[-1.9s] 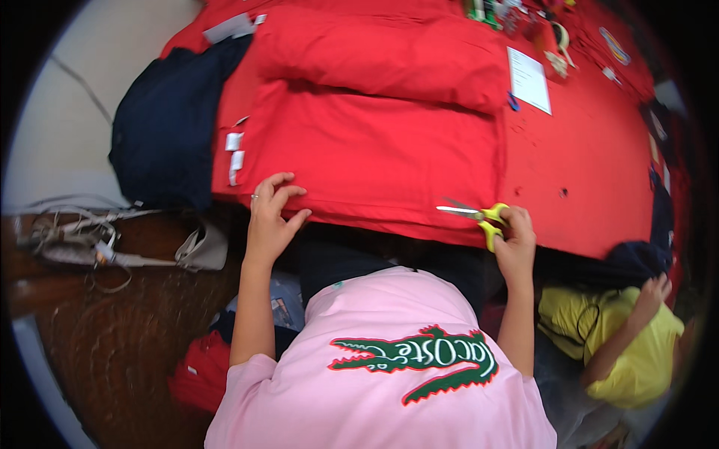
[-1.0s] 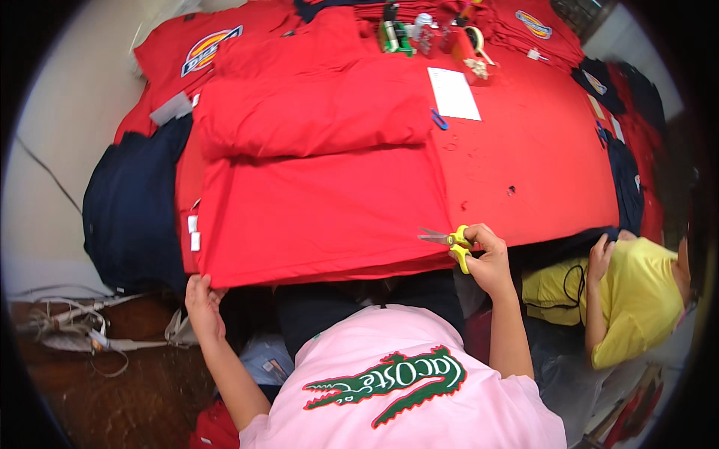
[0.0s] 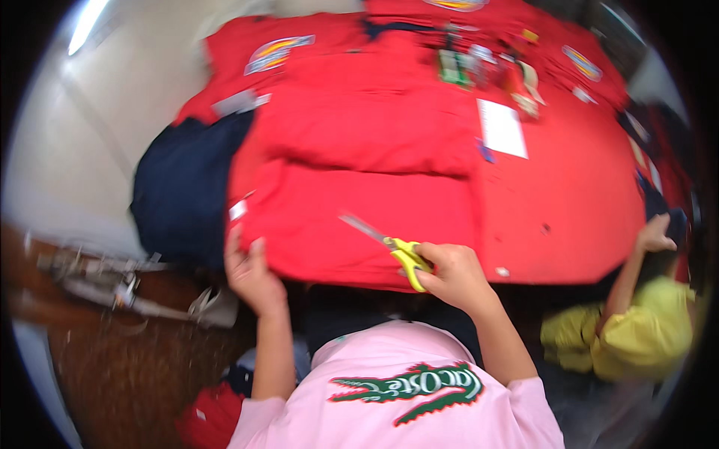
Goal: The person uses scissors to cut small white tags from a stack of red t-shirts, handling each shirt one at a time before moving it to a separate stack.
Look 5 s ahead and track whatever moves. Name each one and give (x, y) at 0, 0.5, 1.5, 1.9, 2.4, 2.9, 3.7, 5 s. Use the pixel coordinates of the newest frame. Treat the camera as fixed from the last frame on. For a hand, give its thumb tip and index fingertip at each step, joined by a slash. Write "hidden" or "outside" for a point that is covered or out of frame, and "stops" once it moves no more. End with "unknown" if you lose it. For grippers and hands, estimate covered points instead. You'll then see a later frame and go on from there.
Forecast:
yellow-handled scissors: (393, 245) (323, 241) (317, 240) (384, 219) (516, 246) (490, 246) (522, 242) (427, 256)
red t-shirt: (365, 222) (368, 211) (368, 212) (359, 225) (372, 229) (371, 230) (377, 231) (377, 220)
left hand: (259, 241)/(238, 224) (278, 239)/(248, 212) (289, 243)/(235, 212) (280, 246)/(227, 219) (245, 258)/(238, 251) (229, 251)/(234, 253) (401, 293)/(402, 287) (394, 235)/(379, 197)
right hand: (414, 270)/(419, 254) (348, 264)/(353, 247) (338, 262)/(346, 247) (382, 233)/(393, 231) (499, 269)/(502, 270) (485, 272)/(492, 263) (508, 260)/(510, 258) (434, 284)/(447, 272)

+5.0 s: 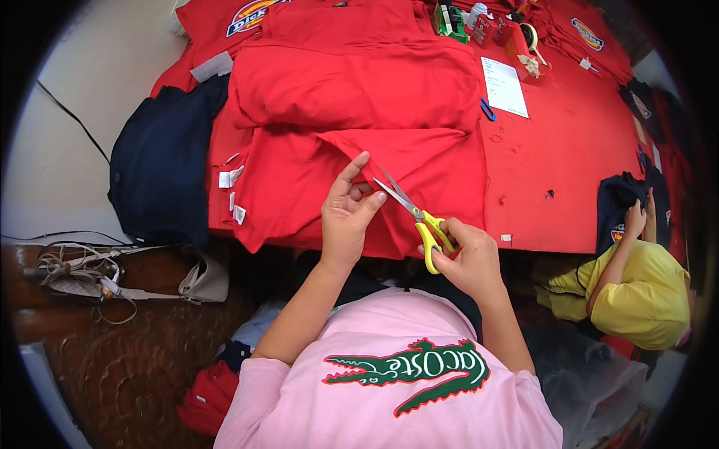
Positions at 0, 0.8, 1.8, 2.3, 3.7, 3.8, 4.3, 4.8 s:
yellow-handled scissors: (421, 218) (492, 185) (509, 215) (516, 219) (505, 226) (505, 223) (494, 220) (424, 216)
red t-shirt: (365, 180) (356, 182) (363, 189) (350, 192) (366, 92) stops
red t-shirt: hidden hidden hidden hidden (373, 194) (368, 187) (359, 194) (367, 193)
left hand: (384, 196)/(366, 155) (383, 227)/(365, 185) (251, 244)/(254, 242) (234, 247)/(210, 228) (372, 263)/(376, 229) (366, 257)/(362, 218) (234, 242)/(237, 240) (293, 230)/(287, 234)
right hand: (429, 248)/(443, 235) (460, 221)/(470, 195) (492, 241)/(501, 235) (503, 243)/(510, 235) (490, 242)/(498, 241) (491, 249)/(500, 246) (490, 246)/(499, 243) (430, 243)/(433, 229)

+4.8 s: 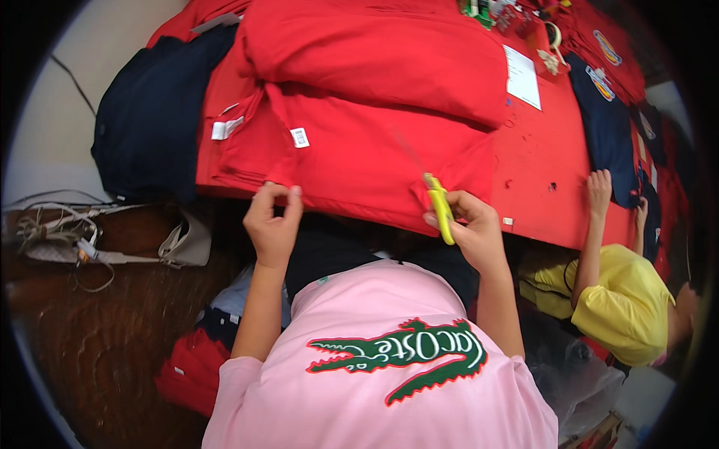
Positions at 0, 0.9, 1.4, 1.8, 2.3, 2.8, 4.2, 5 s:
yellow-handled scissors: (434, 189) (478, 156) (500, 185) (463, 184) (377, 147) (356, 151) (358, 160) (361, 163)
red t-shirt: (376, 157) (375, 157) (381, 164) (398, 162) (398, 155) (389, 151) stops
left hand: (291, 189)/(284, 194) (307, 192)/(286, 167) (255, 157)/(233, 137) (359, 120)/(352, 85) (323, 139)/(296, 99) (328, 153)/(267, 108) (334, 164)/(260, 121) (329, 162)/(258, 125)
right hand: (437, 216)/(441, 203) (460, 178)/(468, 165) (491, 209)/(502, 217) (458, 224)/(476, 212) (396, 181)/(411, 162) (381, 183)/(393, 160) (388, 189)/(397, 169) (387, 191)/(396, 174)

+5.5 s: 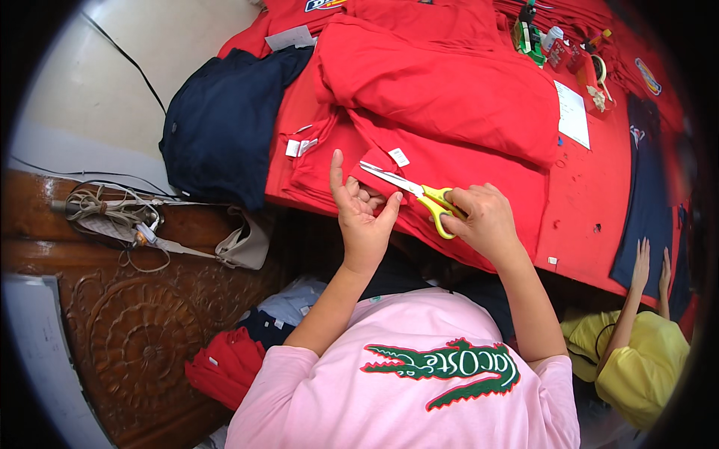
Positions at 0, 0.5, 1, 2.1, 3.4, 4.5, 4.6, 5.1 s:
yellow-handled scissors: (421, 192) (515, 219) (553, 255) (546, 251) (588, 228) (347, 167) (345, 165) (351, 166)
red t-shirt: (449, 183) (451, 191) (425, 191) (429, 199) (434, 96) stops
left hand: (399, 196)/(336, 151) (387, 205)/(341, 161) (322, 197)/(311, 173) (298, 201)/(292, 192) (297, 176)/(293, 176) (291, 164)/(292, 155) stops
right hand: (445, 217)/(455, 206) (503, 234)/(516, 223) (535, 261)/(543, 262) (538, 285)/(542, 279) (561, 250)/(570, 243) (367, 188)/(378, 168) (367, 187)/(377, 168) (372, 182)/(381, 170)

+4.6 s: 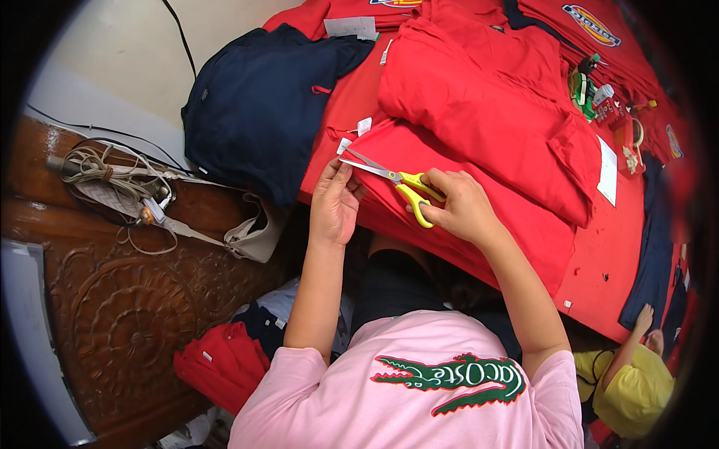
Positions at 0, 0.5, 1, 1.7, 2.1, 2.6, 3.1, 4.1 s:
yellow-handled scissors: (400, 178) (404, 180) (432, 201) (407, 188) (608, 257) (560, 272) (652, 230) (613, 243)
red t-shirt: (472, 208) (472, 206) (464, 199) (468, 209) (454, 209) (468, 217) (482, 198) (488, 144)
red t-shirt: hidden hidden hidden hidden hidden hidden (494, 250) (472, 212)
left hand: (344, 165)/(346, 155) (344, 166)/(344, 159) (341, 165)/(341, 158) (341, 163)/(338, 154) (318, 173)/(319, 166) (324, 164)/(326, 165) (338, 82)/(339, 82) (370, 192)/(365, 179)
right hand: (420, 206)/(432, 188) (424, 202)/(435, 191) (447, 228)/(458, 216) (425, 213)/(434, 200) (586, 262)/(582, 268) (545, 296)/(553, 295) (622, 251)/(625, 244) (590, 259)/(591, 256)

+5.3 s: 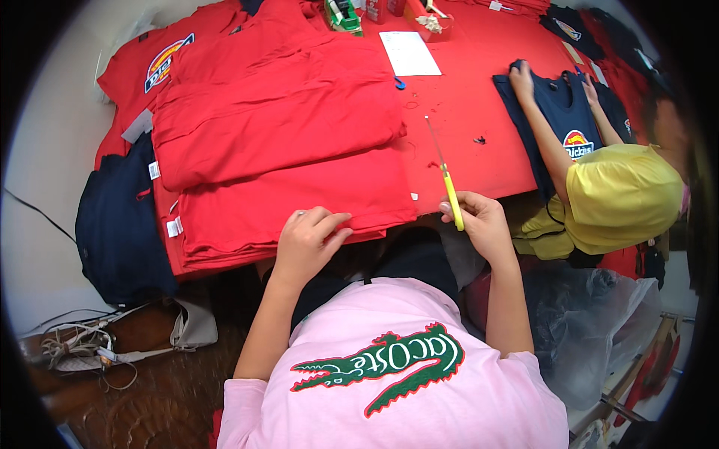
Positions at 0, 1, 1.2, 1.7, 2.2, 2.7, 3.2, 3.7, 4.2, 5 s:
yellow-handled scissors: (447, 177) (396, 207) (398, 208) (388, 210) (425, 178) (459, 155) (408, 138) (256, 216) (260, 219) (249, 221)
red t-shirt: (298, 204) (289, 201) (289, 200) (287, 202) (285, 202) (298, 199) (274, 208) (249, 211) stops
left hand: (346, 233)/(343, 219) (338, 193)/(335, 176) (349, 193)/(340, 164) (353, 196)/(338, 157) (359, 198)/(340, 155) (294, 224)/(254, 198) (232, 244)/(218, 234) (232, 232)/(194, 225) (225, 233)/(191, 227) (219, 235)/(185, 230)
right hand: (443, 207)/(443, 203) (410, 235)/(419, 224) (407, 239)/(422, 221) (398, 241)/(410, 229) (413, 207)/(415, 211) (431, 185)/(437, 167) (395, 166)/(401, 156) (283, 224)/(282, 203) (283, 229)/(287, 215) (272, 231)/(275, 211)

